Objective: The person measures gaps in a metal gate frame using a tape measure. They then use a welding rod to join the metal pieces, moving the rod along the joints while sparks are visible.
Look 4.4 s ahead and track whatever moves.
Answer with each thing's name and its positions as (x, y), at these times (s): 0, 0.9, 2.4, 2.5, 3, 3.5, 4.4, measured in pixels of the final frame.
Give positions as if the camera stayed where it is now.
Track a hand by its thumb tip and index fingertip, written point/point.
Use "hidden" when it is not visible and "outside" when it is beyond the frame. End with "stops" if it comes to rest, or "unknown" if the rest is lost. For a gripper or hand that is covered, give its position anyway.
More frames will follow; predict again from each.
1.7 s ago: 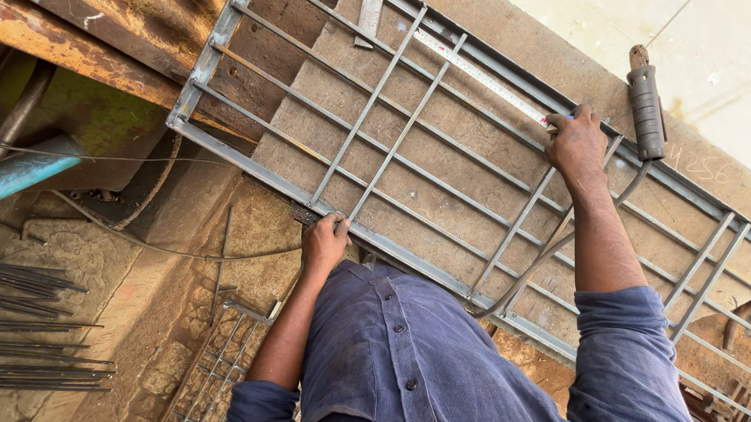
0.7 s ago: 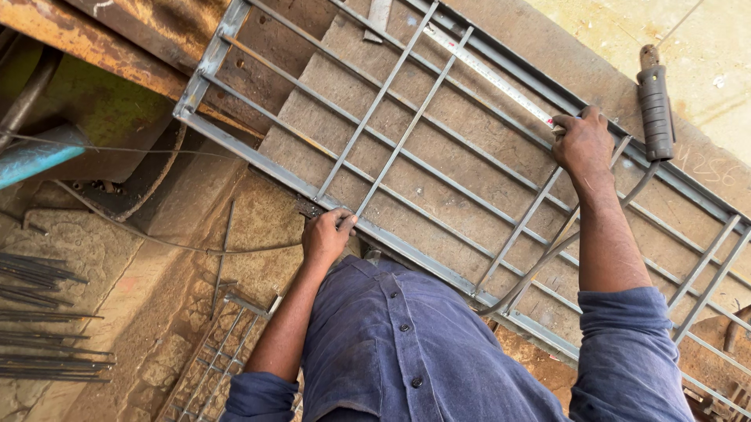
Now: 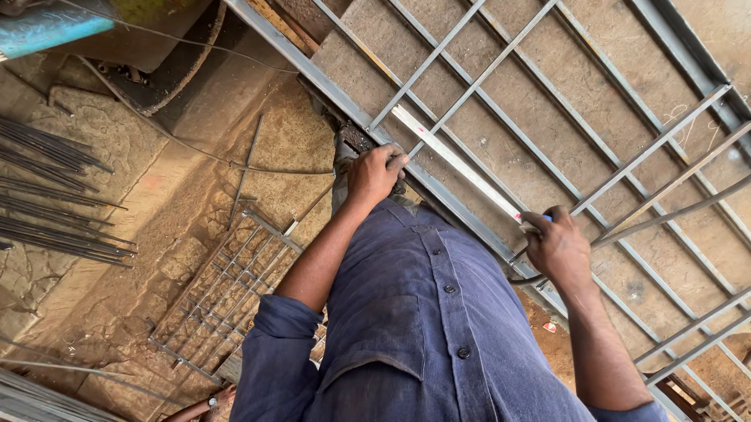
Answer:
white and blue tape measure: (540, 225) (532, 230) (729, 56) (735, 49) stops
grey welding electrode holder with rod: outside outside outside outside outside outside (648, 94)
right hand: (530, 232)/(525, 218) (520, 237)/(516, 221) (661, 86)/(656, 61) (647, 83)/(648, 55) outside outside (624, 126)/(678, 73)

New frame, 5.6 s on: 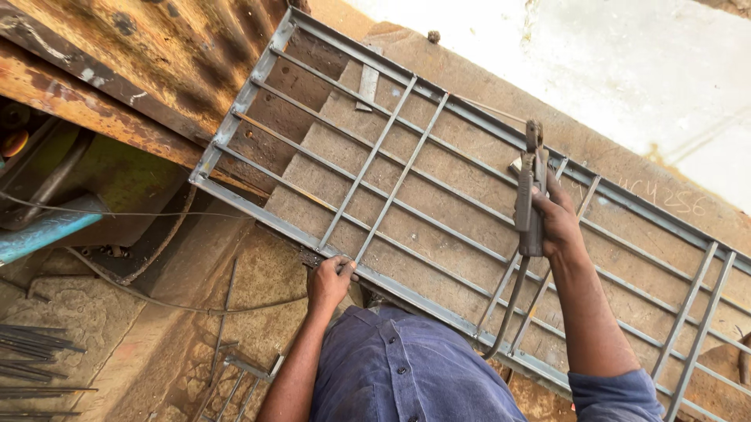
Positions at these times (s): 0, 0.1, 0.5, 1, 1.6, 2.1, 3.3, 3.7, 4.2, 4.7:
grey welding electrode holder with rod: (532, 193) (530, 196) (503, 191) (532, 194) (506, 181) (504, 182) (506, 182) (534, 185) (581, 271) (517, 371)
left hand: (354, 263)/(352, 268) (354, 263)/(352, 268) (353, 263)/(351, 269) (353, 262)/(350, 267) (353, 265)/(351, 269) (353, 265)/(352, 271) (353, 264)/(352, 270) (357, 260)/(350, 262) (359, 252)/(377, 228) (373, 245)/(370, 231)
right hand: (533, 190)/(540, 162) (536, 193)/(544, 179) (502, 218)/(516, 175) (555, 179)/(525, 181) (486, 217)/(524, 165) (483, 217)/(520, 163) (487, 217)/(525, 163) (503, 220)/(556, 171) (552, 288)/(596, 254) (488, 383)/(542, 354)

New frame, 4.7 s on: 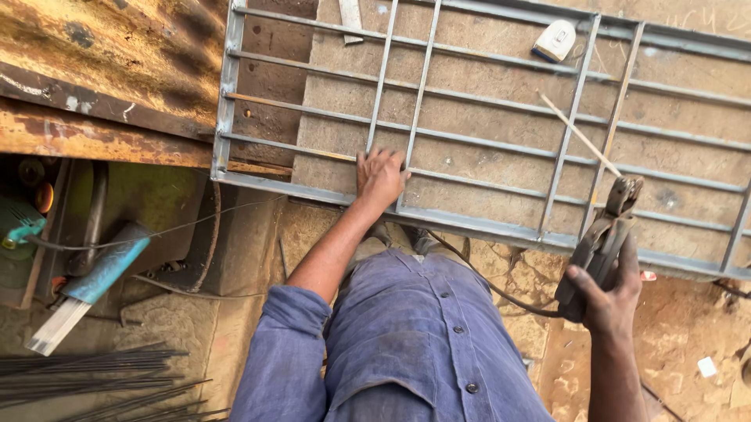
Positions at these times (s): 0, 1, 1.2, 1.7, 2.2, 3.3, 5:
white and blue tape measure: (555, 41) hidden hidden hidden hidden hidden (546, 96)
grey welding electrode holder with rod: (598, 249) (450, 341) (446, 336) (443, 332) (441, 332) (604, 414) hidden
left hand: (409, 176)/(401, 163) (411, 179)/(403, 166) (411, 178)/(402, 168) (411, 177)/(402, 167) (409, 178)/(403, 164) (416, 179)/(407, 169) (505, 123)/(544, 90)
right hand: (569, 269)/(622, 225) (429, 371)/(468, 329) (428, 369)/(463, 325) (424, 365)/(460, 320) (424, 365)/(458, 318) (631, 399)/(615, 373) unknown

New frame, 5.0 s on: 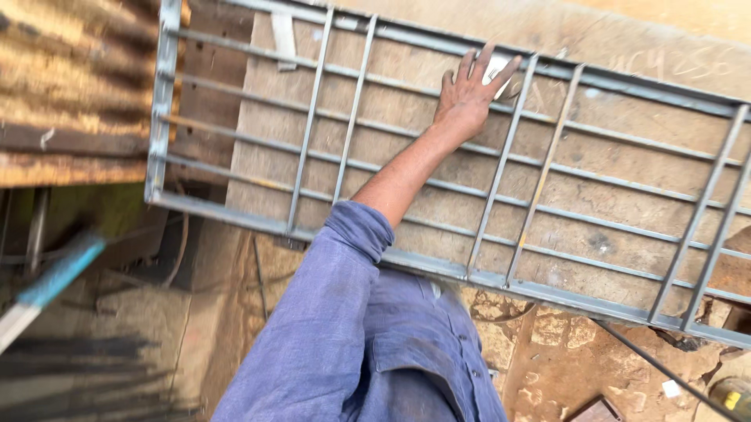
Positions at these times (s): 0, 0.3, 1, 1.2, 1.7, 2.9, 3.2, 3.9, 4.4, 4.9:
white and blue tape measure: (498, 73) (498, 85) (416, 140) (407, 176) (449, 187) (472, 87) (516, 114) (583, 143) (546, 231) (567, 376)
left hand: (466, 105)/(512, 63) (484, 108)/(515, 75) (429, 159)/(420, 120) (407, 195)/(419, 159) (423, 175)/(436, 156) (333, 74)/(322, 59) (359, 86)/(343, 68) (349, 86)/(334, 70) (456, 179)/(457, 156) (530, 159)/(508, 156)

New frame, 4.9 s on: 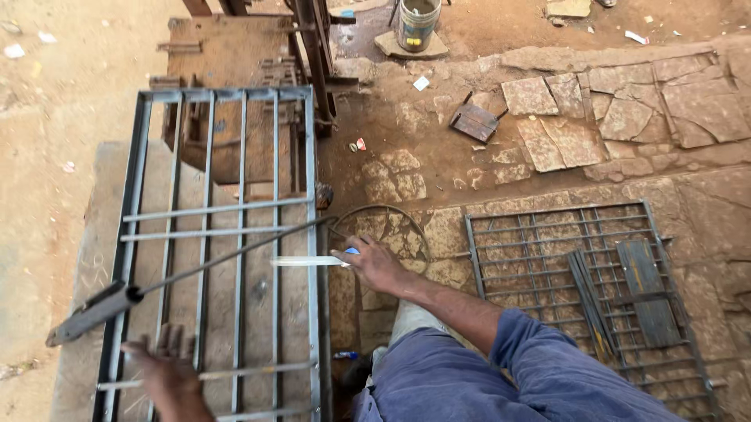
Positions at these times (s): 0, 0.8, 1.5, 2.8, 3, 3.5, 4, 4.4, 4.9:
white and blue tape measure: (352, 254) (436, 199) (364, 193) outside outside outside outside (232, 45) outside
grey welding electrode holder with rod: (96, 313) hidden hidden outside outside outside outside stops
left hand: (123, 348)/(143, 337) (143, 220)/(159, 235) (250, 195)/(259, 204) (252, 162)/(218, 163) (255, 150)/(226, 158) (299, 151)/(280, 170) (260, 97)/(236, 111) (222, 68)/(185, 55) (185, 266)/(190, 279)
right hand: (349, 270)/(332, 256) (420, 175)/(409, 187) (347, 183)/(320, 147) outside outside outside outside (238, 58)/(216, 52) outside

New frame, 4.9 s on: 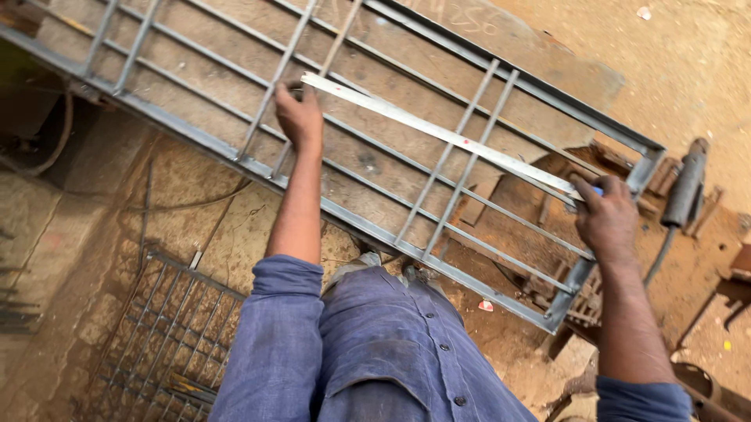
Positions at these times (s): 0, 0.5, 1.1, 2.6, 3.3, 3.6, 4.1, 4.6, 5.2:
white and blue tape measure: (594, 195) (585, 143) (583, 136) (583, 162) (534, 252) stops
left hand: (317, 81)/(305, 82) (429, 176)/(415, 143) (431, 165)/(428, 142) (424, 178)/(413, 163) (405, 224)/(399, 221) stops
right hand: (572, 200)/(571, 181) (574, 154)/(569, 141) (574, 147)/(565, 136) (571, 173)/(565, 158) (524, 260)/(518, 246) stops

